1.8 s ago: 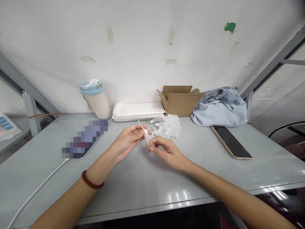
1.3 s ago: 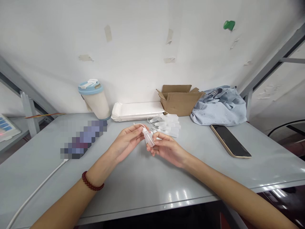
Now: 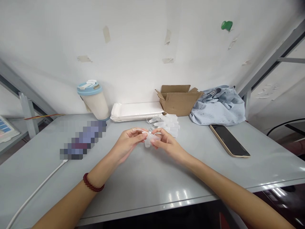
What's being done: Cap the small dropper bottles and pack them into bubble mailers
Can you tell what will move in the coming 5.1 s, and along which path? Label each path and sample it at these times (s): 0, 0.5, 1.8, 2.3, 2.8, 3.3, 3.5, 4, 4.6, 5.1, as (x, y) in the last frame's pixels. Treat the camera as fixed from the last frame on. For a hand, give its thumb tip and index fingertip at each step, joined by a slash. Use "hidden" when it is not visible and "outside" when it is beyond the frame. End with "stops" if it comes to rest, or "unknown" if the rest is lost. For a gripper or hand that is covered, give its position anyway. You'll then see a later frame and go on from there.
small clear dropper bottle with white cap: (153, 137) (154, 136) (156, 137) (156, 139) (156, 138) (155, 138) (156, 139) (155, 137) (158, 132) (158, 131)
left hand: (147, 133)/(148, 132) (150, 134)/(150, 139) (153, 139)/(151, 147) (153, 142)/(153, 144) (152, 137)/(152, 149) (152, 140)/(148, 151) (152, 142)/(149, 150) (151, 140)/(150, 146) (147, 132)/(148, 134) (149, 134)/(148, 139)
right hand: (152, 138)/(153, 135) (154, 135)/(152, 136) (154, 136)/(153, 138) (157, 133)/(161, 143) (155, 136)/(155, 138) (155, 136)/(154, 143) (155, 136)/(160, 144) (154, 134)/(162, 143) (159, 128)/(159, 137) (162, 127)/(162, 135)

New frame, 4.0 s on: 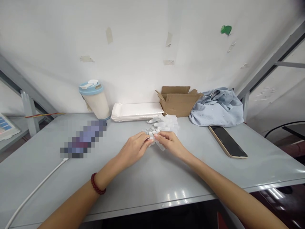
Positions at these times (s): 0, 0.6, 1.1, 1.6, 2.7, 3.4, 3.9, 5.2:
small clear dropper bottle with white cap: (155, 137) (158, 132) (158, 131) (158, 132) (157, 134) (155, 134) (134, 127) hidden
left hand: (151, 140)/(149, 146) (147, 132)/(148, 134) (149, 134)/(148, 139) (148, 131)/(149, 138) (149, 134)/(150, 141) (150, 134)/(150, 137) (131, 124)/(129, 126) (141, 126)/(142, 133)
right hand: (154, 133)/(161, 143) (159, 128)/(159, 136) (162, 127)/(162, 135) (160, 128)/(162, 138) (159, 133)/(156, 139) (157, 134)/(155, 136) (146, 156)/(144, 144) (161, 133)/(156, 131)

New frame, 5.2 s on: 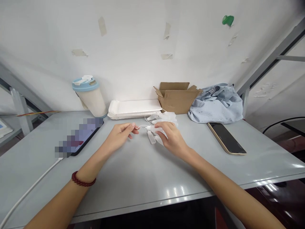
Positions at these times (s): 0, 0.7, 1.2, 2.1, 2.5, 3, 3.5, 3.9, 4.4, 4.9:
small clear dropper bottle with white cap: (154, 128) (154, 129) (153, 130) (152, 133) (152, 134) (151, 133) (151, 133) (133, 138) (129, 131) hidden
left hand: (138, 124)/(140, 130) (142, 129)/(140, 136) (143, 128)/(141, 136) (144, 131)/(141, 139) (145, 133)/(142, 140) (144, 129)/(144, 136) (144, 132)/(142, 139) (126, 137)/(122, 143) (124, 135)/(117, 140) (137, 129)/(136, 135)
right hand: (159, 131)/(154, 129) (160, 130)/(153, 126) (158, 131)/(152, 128) (162, 134)/(152, 131) (162, 136)/(151, 133) (158, 135)/(150, 132) (157, 135)/(151, 131) (151, 143)/(148, 137) (150, 143)/(149, 140) (155, 134)/(155, 134)

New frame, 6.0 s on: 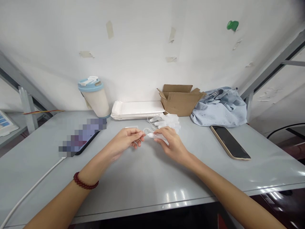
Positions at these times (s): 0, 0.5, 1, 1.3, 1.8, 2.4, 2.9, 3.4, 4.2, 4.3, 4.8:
small clear dropper bottle with white cap: (155, 135) (155, 136) (155, 136) (155, 136) (155, 137) (155, 139) (154, 138) (154, 140) (133, 137) (132, 136) (132, 134)
left hand: (145, 133)/(144, 140) (146, 133)/(144, 140) (146, 133)/(144, 141) (146, 133)/(144, 141) (147, 135)/(145, 142) (149, 137)/(146, 144) (149, 140)/(148, 143) (149, 139)/(145, 146) (123, 141)/(118, 146) (123, 140)/(117, 145) (124, 133)/(116, 140)
right hand: (156, 139)/(153, 135) (156, 139)/(153, 136) (156, 139)/(152, 136) (157, 139)/(153, 136) (158, 138)/(153, 138) (159, 140)/(152, 139) (158, 140)/(153, 139) (159, 141)/(152, 140) (158, 142)/(155, 136) (158, 143)/(156, 137) (158, 146)/(157, 141)

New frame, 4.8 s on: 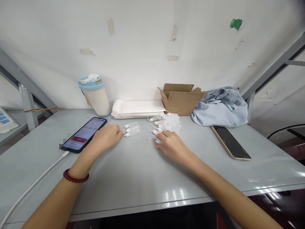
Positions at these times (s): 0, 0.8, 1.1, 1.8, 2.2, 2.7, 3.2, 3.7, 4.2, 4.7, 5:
small clear dropper bottle with white cap: (159, 141) (157, 139) (157, 140) (157, 140) (156, 141) (156, 141) (156, 141) (157, 136) (156, 136) (156, 137) (155, 135)
left hand: (124, 132)/(117, 138) (149, 140)/(143, 148) (149, 136)/(147, 144) (149, 137)/(148, 144) (149, 136)/(148, 144) (150, 136)/(148, 145) (151, 138)/(148, 147) (149, 133)/(146, 142) (148, 134)/(144, 141) (150, 136)/(146, 143) (146, 133)/(147, 141)
right hand: (158, 145)/(157, 141) (156, 141)/(153, 137) (156, 141)/(152, 137) (155, 142)/(152, 140) (155, 142)/(152, 141) (155, 143)/(152, 141) (156, 143)/(152, 142) (154, 141)/(154, 132) (156, 139)/(155, 135) stops

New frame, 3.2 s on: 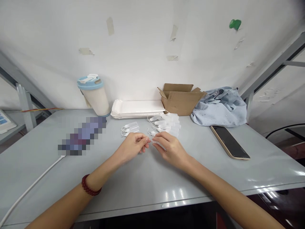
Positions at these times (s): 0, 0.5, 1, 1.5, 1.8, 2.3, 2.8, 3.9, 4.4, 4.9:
small clear dropper bottle with white cap: (156, 141) (156, 136) (155, 137) (156, 137) (155, 135) (147, 140) (135, 136) hidden hidden hidden
left hand: (151, 138)/(148, 147) (148, 133)/(146, 142) (148, 135)/(144, 141) (149, 137)/(145, 144) (146, 133)/(147, 141) (139, 143)/(135, 150) (128, 143)/(120, 148) (140, 135)/(141, 132) (147, 136)/(145, 140) (147, 137)/(146, 141)
right hand: (156, 143)/(152, 142) (154, 141)/(154, 132) (156, 139)/(154, 135) (158, 139)/(155, 136) (157, 138)/(154, 134) (153, 142)/(152, 133) (156, 142)/(152, 138) (155, 139)/(156, 136) (157, 135)/(157, 136) (157, 134)/(158, 136)

